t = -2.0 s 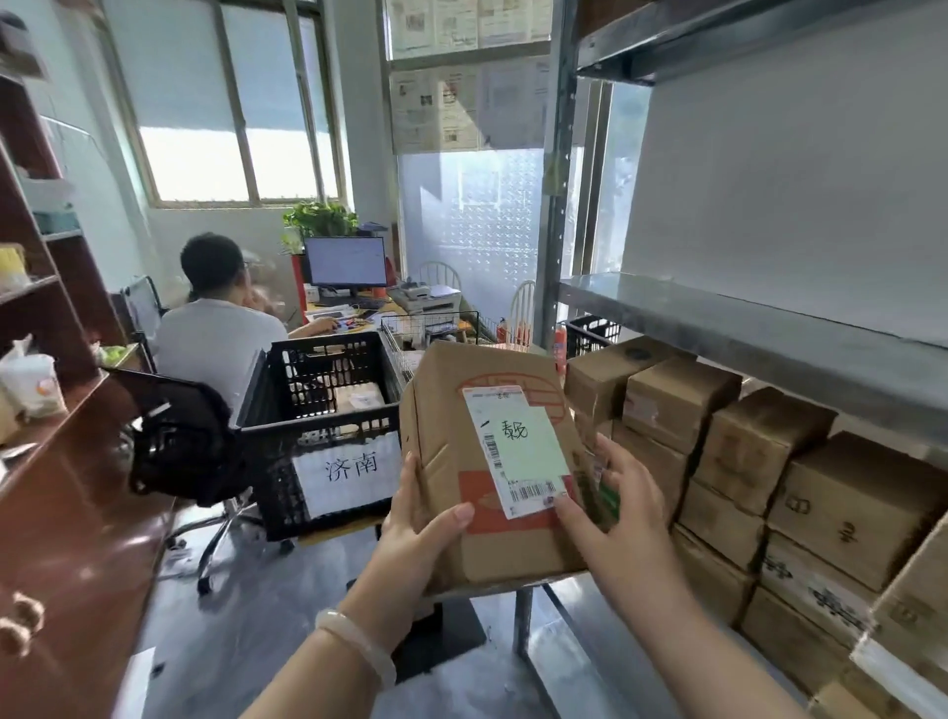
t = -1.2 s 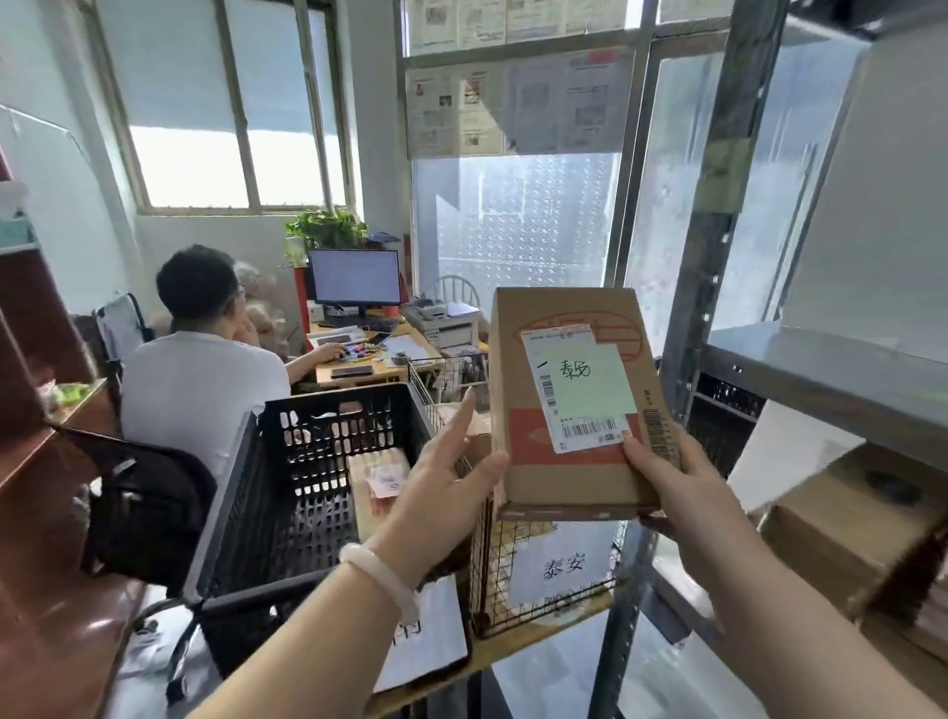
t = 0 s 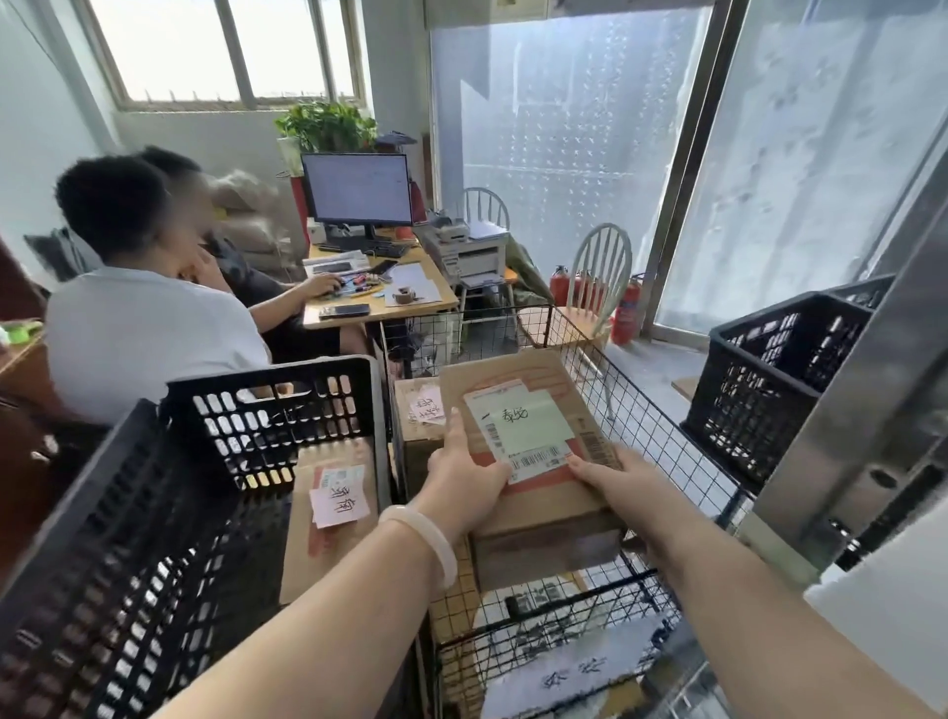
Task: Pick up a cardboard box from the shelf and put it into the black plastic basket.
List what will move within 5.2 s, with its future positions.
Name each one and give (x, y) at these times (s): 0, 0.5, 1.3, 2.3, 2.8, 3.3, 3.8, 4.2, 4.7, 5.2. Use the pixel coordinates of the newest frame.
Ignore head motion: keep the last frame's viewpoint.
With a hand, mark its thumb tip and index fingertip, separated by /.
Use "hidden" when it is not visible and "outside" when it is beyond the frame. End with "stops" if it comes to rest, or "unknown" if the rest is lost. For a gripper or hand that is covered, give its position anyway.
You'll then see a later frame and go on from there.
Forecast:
cardboard box with red print and green note: (533, 460) (504, 473) (474, 547) (485, 534) stops
left hand: (505, 458)/(451, 406) (496, 469)/(473, 413) (446, 428)/(444, 384) outside unknown
right hand: (568, 459)/(577, 446) (534, 483)/(536, 472) (508, 584)/(518, 552) outside unknown

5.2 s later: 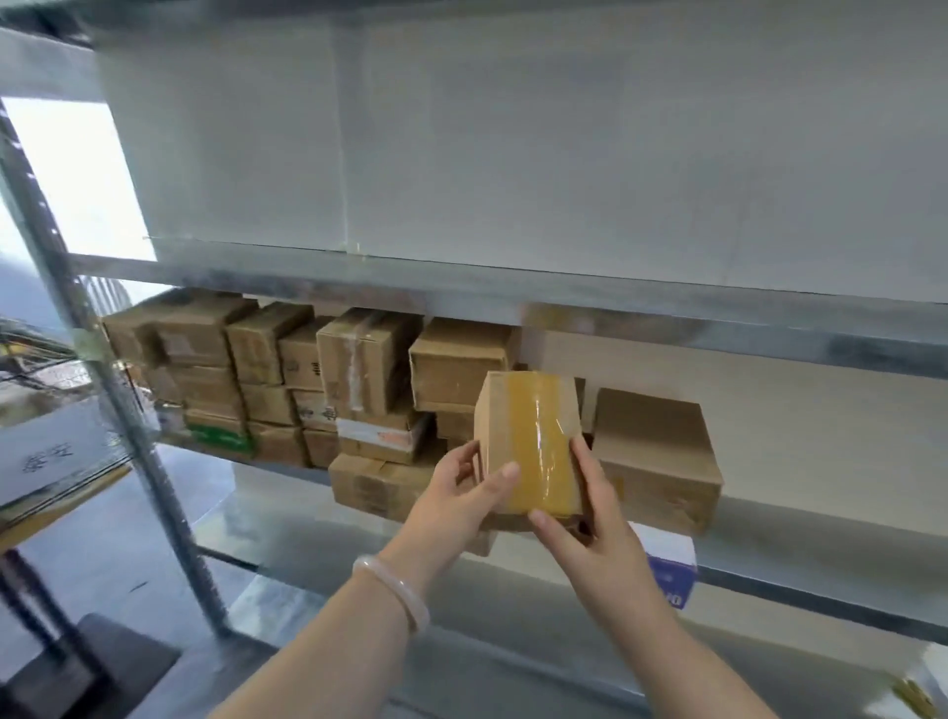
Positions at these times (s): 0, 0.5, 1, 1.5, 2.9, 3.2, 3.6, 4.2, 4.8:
small cardboard box with yellow tape: (530, 448) (232, 441) outside outside outside outside outside stops
left hand: (520, 463)/(486, 440) (179, 461)/(166, 425) outside outside outside outside outside outside outside
right hand: (526, 507)/(585, 435) (189, 497)/(254, 419) outside outside outside outside outside outside outside

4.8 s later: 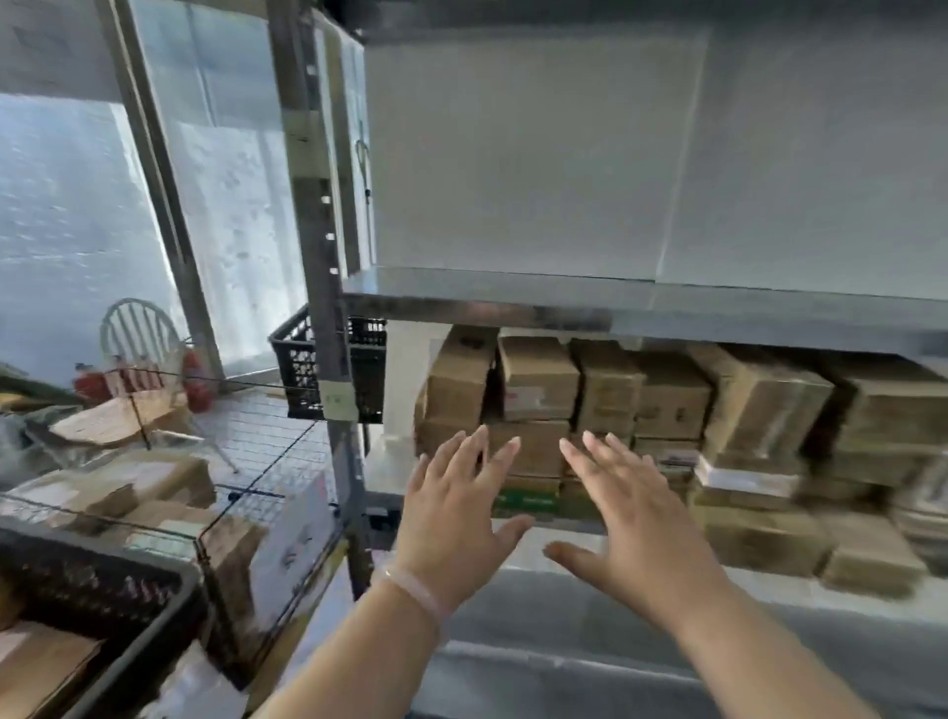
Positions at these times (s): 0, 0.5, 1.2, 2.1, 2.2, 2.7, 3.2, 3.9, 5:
plain cardboard box with pink note: hidden outside outside outside outside outside outside (920, 689) (34, 560)
left hand: (534, 508)/(516, 427) outside outside outside outside outside outside outside (48, 631)/outside
right hand: (540, 537)/(568, 429) outside outside outside outside outside outside outside (155, 569)/(144, 463)

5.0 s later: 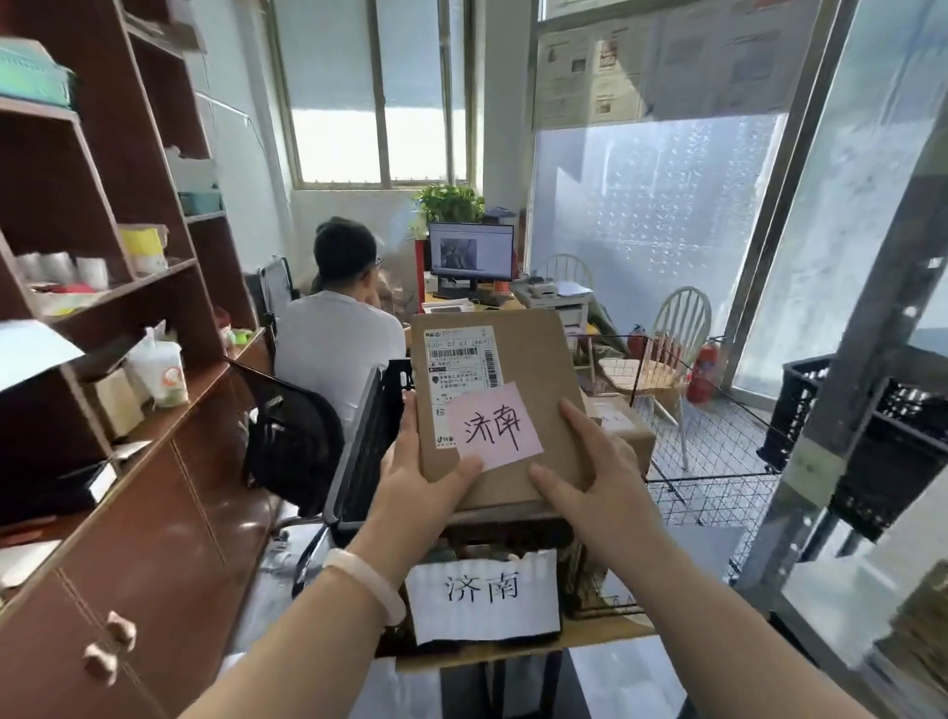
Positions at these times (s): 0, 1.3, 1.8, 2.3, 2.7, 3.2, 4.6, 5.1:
plain cardboard box with pink note: (496, 412) (435, 418) (428, 423) (421, 439) (423, 448) stops
left hand: (480, 452)/(408, 386) (431, 431)/(405, 397) (426, 439)/(404, 404) (430, 467)/(415, 441) (440, 478)/(426, 448) (453, 431)/(433, 403) unknown
right hand: (534, 466)/(570, 396) (448, 439)/(466, 412) (440, 455)/(460, 431) (449, 449)/(456, 428) (453, 441)/(459, 423) (458, 430)/(464, 396) unknown

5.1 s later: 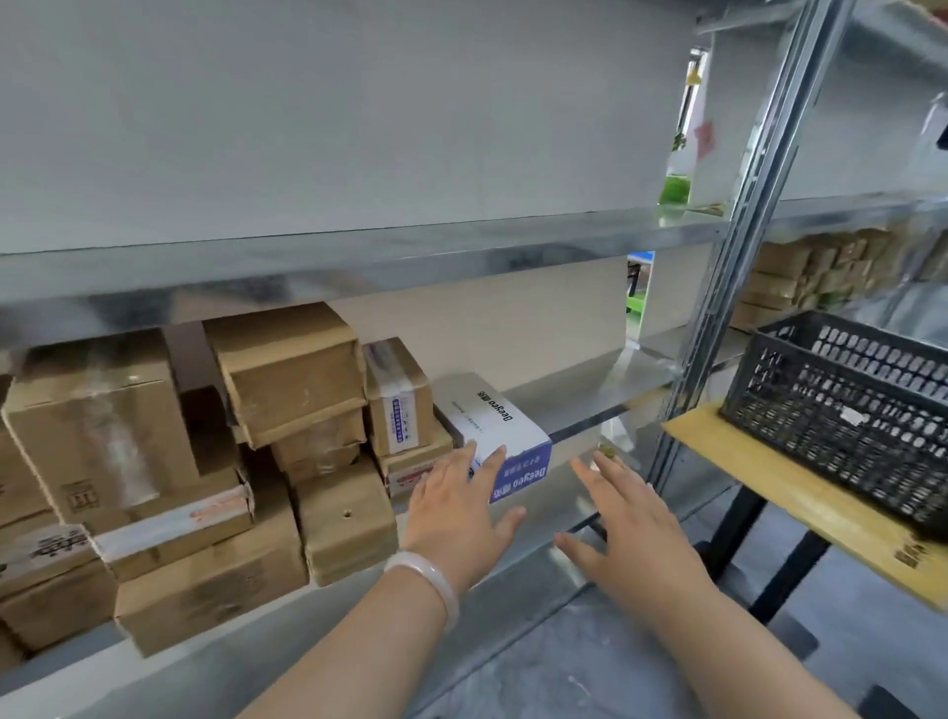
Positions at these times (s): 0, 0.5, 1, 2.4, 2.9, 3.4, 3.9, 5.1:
white and blue Deeyeo box: (492, 433) (481, 406) (504, 424) outside hidden hidden hidden hidden
left hand: (523, 501)/(498, 437) (514, 436)/(486, 408) (509, 430)/(473, 410) outside unknown
right hand: (552, 527)/(576, 446) (515, 430)/(526, 397) (535, 437)/(530, 429) outside unknown

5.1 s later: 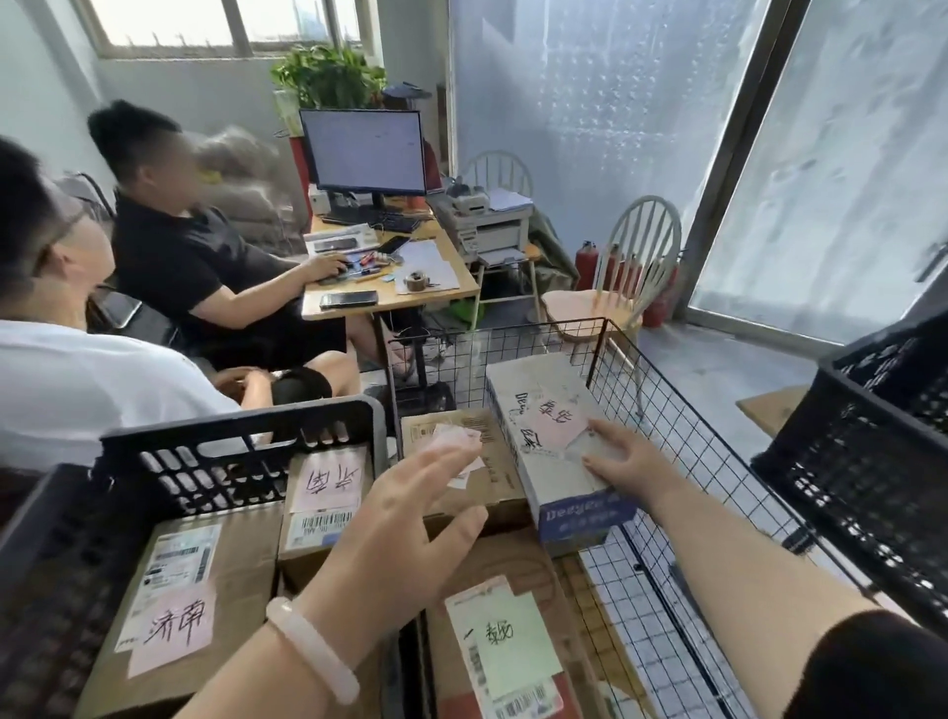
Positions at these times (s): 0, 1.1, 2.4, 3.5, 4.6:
left hand: (480, 502)/(484, 439) outside unknown
right hand: (584, 456)/(586, 419) outside unknown

